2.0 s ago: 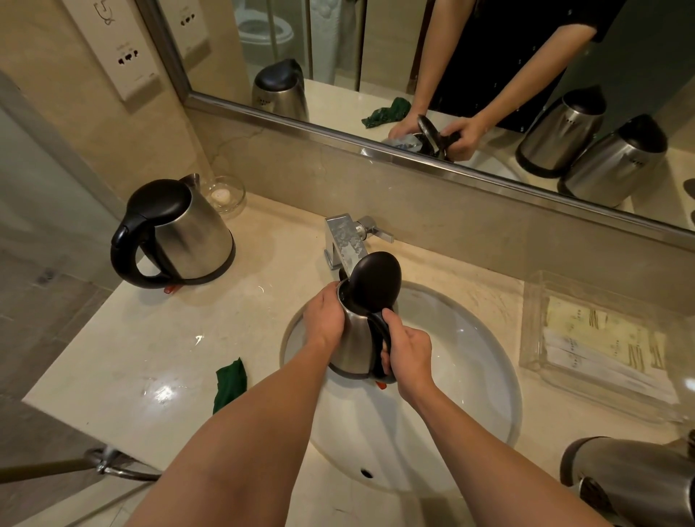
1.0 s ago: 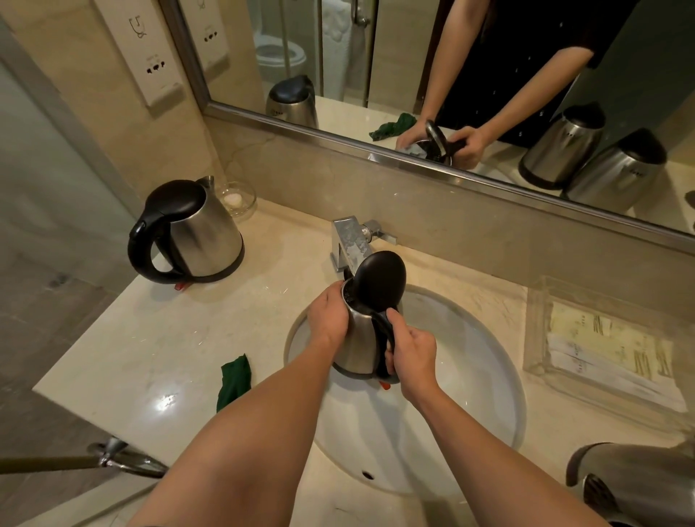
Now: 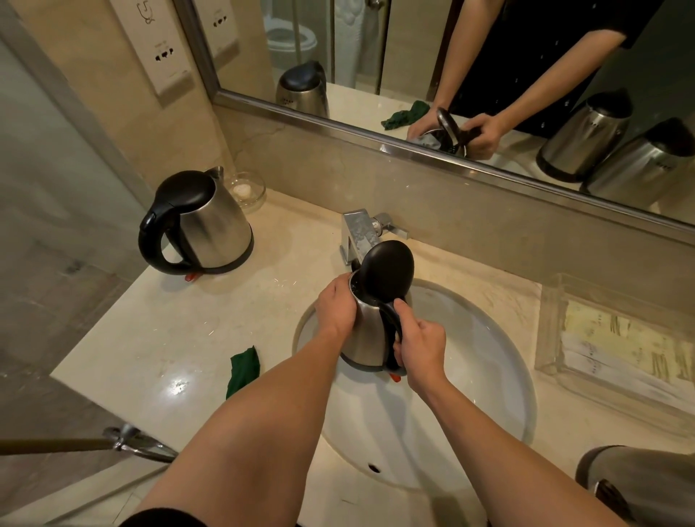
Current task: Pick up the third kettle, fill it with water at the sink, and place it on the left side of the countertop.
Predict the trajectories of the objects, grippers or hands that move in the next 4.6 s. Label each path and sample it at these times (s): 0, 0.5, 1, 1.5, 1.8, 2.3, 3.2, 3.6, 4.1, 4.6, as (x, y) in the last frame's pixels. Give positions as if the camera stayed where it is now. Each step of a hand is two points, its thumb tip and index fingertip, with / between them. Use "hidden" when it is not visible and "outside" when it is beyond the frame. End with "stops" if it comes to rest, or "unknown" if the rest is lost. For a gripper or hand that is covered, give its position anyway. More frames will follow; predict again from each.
steel kettle with black lid and handle: (372, 322) (373, 320) (372, 319) (377, 316) (378, 318) (376, 321) (322, 325) (295, 293) (170, 299) (87, 338)
left hand: (346, 279)/(365, 282) (347, 278)/(366, 283) (341, 258)/(356, 269) (430, 215)/(419, 216) (419, 225)/(405, 232) (411, 221)/(400, 240) (295, 268)/(311, 282) (260, 235)/(278, 251) (123, 259)/(146, 261) (28, 298)/(56, 294)
right hand: (398, 301)/(392, 336) (398, 299)/(392, 334) (396, 300)/(389, 336) (402, 301)/(395, 334) (400, 302)/(397, 337) (397, 306)/(394, 340) (335, 307)/(340, 349) (302, 279)/(315, 327) (165, 287)/(167, 333) (65, 333)/(91, 373)

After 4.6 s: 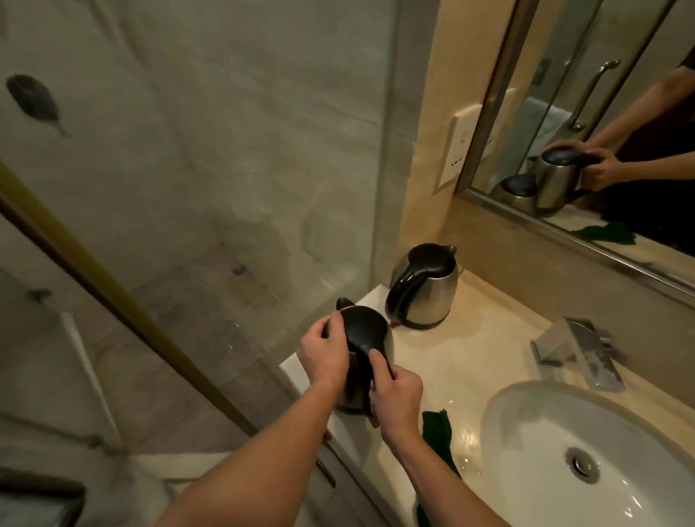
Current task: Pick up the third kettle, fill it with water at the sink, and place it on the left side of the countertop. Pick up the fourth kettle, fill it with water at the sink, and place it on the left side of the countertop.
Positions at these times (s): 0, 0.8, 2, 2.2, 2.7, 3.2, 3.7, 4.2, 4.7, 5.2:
steel kettle with black lid and handle: (425, 286) (425, 286) (425, 286) (425, 286) (424, 281) (427, 283) (461, 322) (565, 411) (603, 462) (601, 476)
left hand: (333, 312)/(342, 313) (335, 318)/(328, 309) (387, 285)/(378, 259) (389, 276)/(381, 256) (382, 277)/(376, 260) (388, 281)/(383, 265) (448, 280)/(456, 297) (545, 354)/(563, 383) (583, 401)/(604, 435) (590, 414)/(601, 433)
right hand: (370, 352)/(364, 387) (354, 363)/(352, 397) (402, 306)/(420, 307) (397, 287)/(411, 298) (403, 272)/(396, 292) (422, 276)/(404, 298) (497, 304)/(473, 333) (644, 410)/(617, 453) outside/(669, 524) (689, 483)/outside

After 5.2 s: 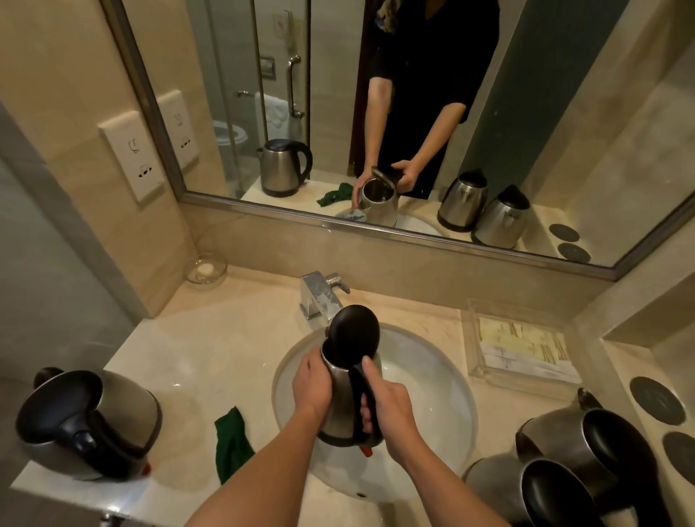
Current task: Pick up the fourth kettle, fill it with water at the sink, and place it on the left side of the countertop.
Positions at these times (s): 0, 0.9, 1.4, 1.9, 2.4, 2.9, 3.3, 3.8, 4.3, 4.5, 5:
steel kettle with black lid and handle: (347, 384) (352, 367) (347, 361) (346, 358) (345, 359) (347, 359) (349, 356) (347, 358) stops
left hand: (319, 345)/(335, 354) (319, 340)/(336, 348) (310, 273)/(320, 276) (350, 250)/(342, 274) (353, 257)/(348, 266) (367, 274)/(349, 271) (364, 261)/(353, 270) (320, 262)/(323, 259) (319, 319)/(309, 333) (317, 323)/(332, 335) (320, 331)/(335, 339)
right hand: (364, 361)/(361, 402) (371, 339)/(368, 375) (369, 334)/(366, 369) (370, 333)/(365, 369) (366, 333)/(363, 368) (369, 334)/(364, 370) (368, 334)/(364, 368) (366, 336)/(364, 370) (357, 338)/(357, 371) stops

